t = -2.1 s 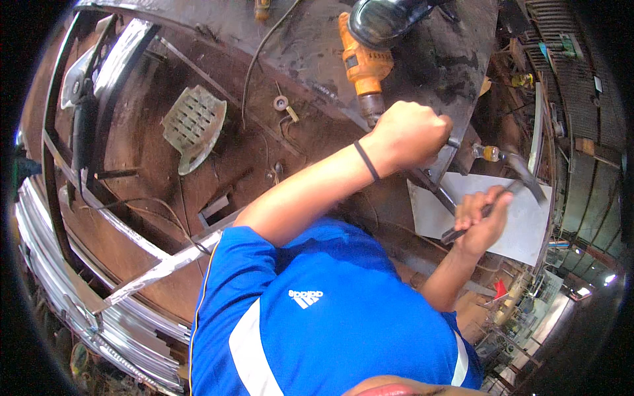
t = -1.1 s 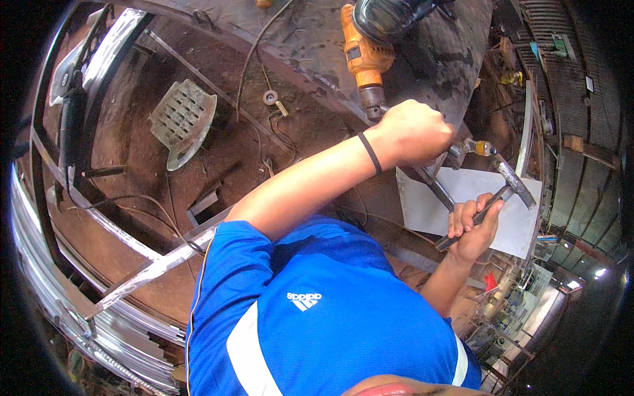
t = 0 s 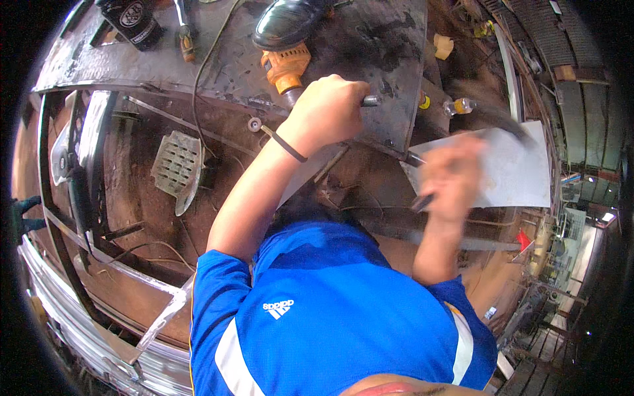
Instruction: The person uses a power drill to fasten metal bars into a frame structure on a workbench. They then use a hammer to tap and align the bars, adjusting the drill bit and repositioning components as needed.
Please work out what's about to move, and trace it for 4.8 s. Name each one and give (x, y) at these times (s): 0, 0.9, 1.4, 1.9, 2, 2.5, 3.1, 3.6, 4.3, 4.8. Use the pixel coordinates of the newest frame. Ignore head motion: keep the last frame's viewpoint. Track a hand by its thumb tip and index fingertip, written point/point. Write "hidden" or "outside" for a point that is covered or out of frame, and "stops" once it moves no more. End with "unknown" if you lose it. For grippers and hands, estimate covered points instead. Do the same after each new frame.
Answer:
metal-handled hammer: (477, 144) (524, 142) (390, 91) (377, 90) stops
steel punch rod: (368, 101) (299, 97) (259, 113) (255, 117) (254, 116) (228, 123) (269, 64) (308, 82) (304, 181) (259, 154)
left hand: (350, 109)/(357, 99) (314, 100)/(301, 103) (298, 108)/(280, 119) (290, 112)/(261, 124) (289, 111)/(262, 122) (240, 98)/(238, 125) (284, 40)/(277, 73) (334, 83)/(316, 98) (319, 164)/(297, 175) (278, 139)/(266, 154)
right hand: (453, 140)/(428, 159) (528, 156)/(487, 156) (390, 102)/(401, 101) (379, 102)/(388, 100) (378, 102)/(387, 100) (375, 104)/(383, 100) (375, 103)/(381, 99) (374, 102)/(381, 98) (376, 105)/(385, 98) (376, 112)/(385, 103)

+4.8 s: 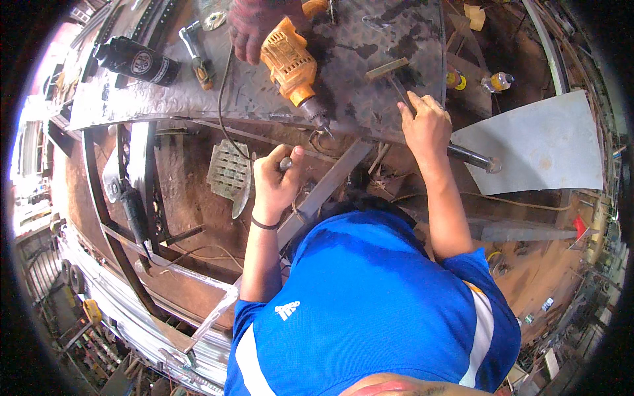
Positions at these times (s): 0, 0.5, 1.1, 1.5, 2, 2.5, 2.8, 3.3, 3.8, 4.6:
metal-handled hammer: (399, 86) (397, 88) (399, 86) (400, 88) (412, 84) (453, 108) (473, 113) (464, 108) (554, 126) (473, 115)
steel punch rod: (285, 164) (260, 128) (332, 40) (367, 44) (369, 51) (375, 56) (384, 59) (392, 79) (384, 75) (363, 61)
left hand: (301, 149)/(294, 163) (268, 95)/(276, 123) (340, 21)/(346, 29) (381, 28)/(379, 38) (386, 49)/(376, 62) (397, 66)/(381, 75) (399, 89)/(371, 73) (393, 101)/(375, 91) (387, 92)/(372, 83) (348, 79)/(374, 57)
right hand: (403, 104)/(411, 94) (401, 104)/(412, 105) (402, 103)/(412, 105) (401, 104)/(412, 106) (417, 103)/(426, 103) (450, 127)/(444, 139) (464, 135)/(456, 146) (462, 137)/(457, 150) (520, 151)/(501, 162) (463, 139)/(458, 146)

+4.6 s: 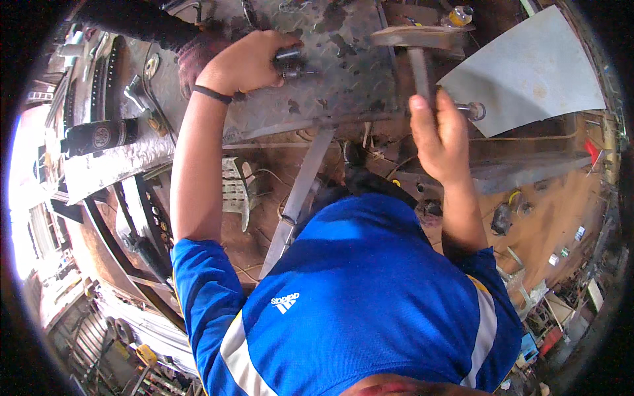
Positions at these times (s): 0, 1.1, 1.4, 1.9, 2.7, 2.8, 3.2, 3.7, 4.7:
metal-handled hammer: (420, 67) (400, 24) (405, 28) (400, 24) outside outside (433, 7) (348, 6) (363, 38)
steel punch rod: (287, 53) (294, 26) (292, 26) (288, 30) (315, 26) (315, 28) (304, 32) (302, 37) (284, 76)
left hand: (278, 78)/(298, 44) outside/(305, 16) outside/(302, 14) outside/(299, 16) (336, 59)/(302, 47) (331, 61)/(300, 49) (323, 63)/(294, 53) (321, 68)/(288, 59) (289, 90)/(279, 50)
right hand: (414, 101)/(416, 108) (385, 69)/(386, 86) (393, 73)/(392, 91) (392, 70)/(391, 88) (414, 19)/(406, 46) (411, 16)/(404, 44) outside/(419, 26) (386, 20)/(395, 49) (375, 56)/(385, 47)

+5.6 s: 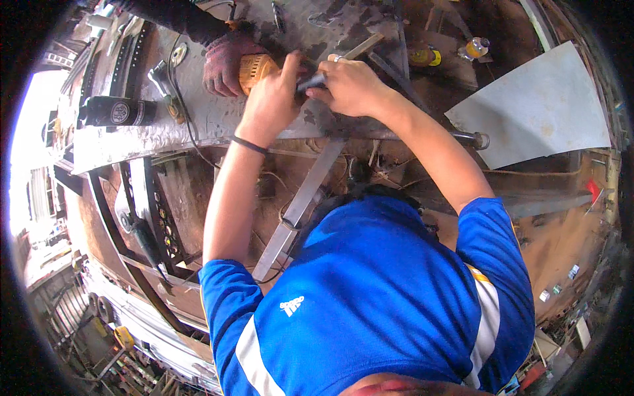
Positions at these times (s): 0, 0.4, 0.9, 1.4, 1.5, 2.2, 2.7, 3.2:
steel punch rod: (308, 84) (309, 96) (309, 97) (305, 98) (304, 85) (278, 105) (263, 110) (295, 109)
left hand: (296, 95)/(297, 52) (296, 98)/(299, 64) (295, 98)/(302, 62) (291, 98)/(300, 60) (292, 97)/(303, 55) (279, 108)/(270, 86) (285, 101)/(288, 108) (318, 96)/(294, 101)
right hand: (313, 92)/(325, 80) (312, 93)/(325, 83) (313, 92)/(324, 83) (310, 96)/(325, 88) (311, 98)/(322, 86) (330, 95)/(331, 71) (290, 91)/(312, 81) (289, 94)/(314, 82)

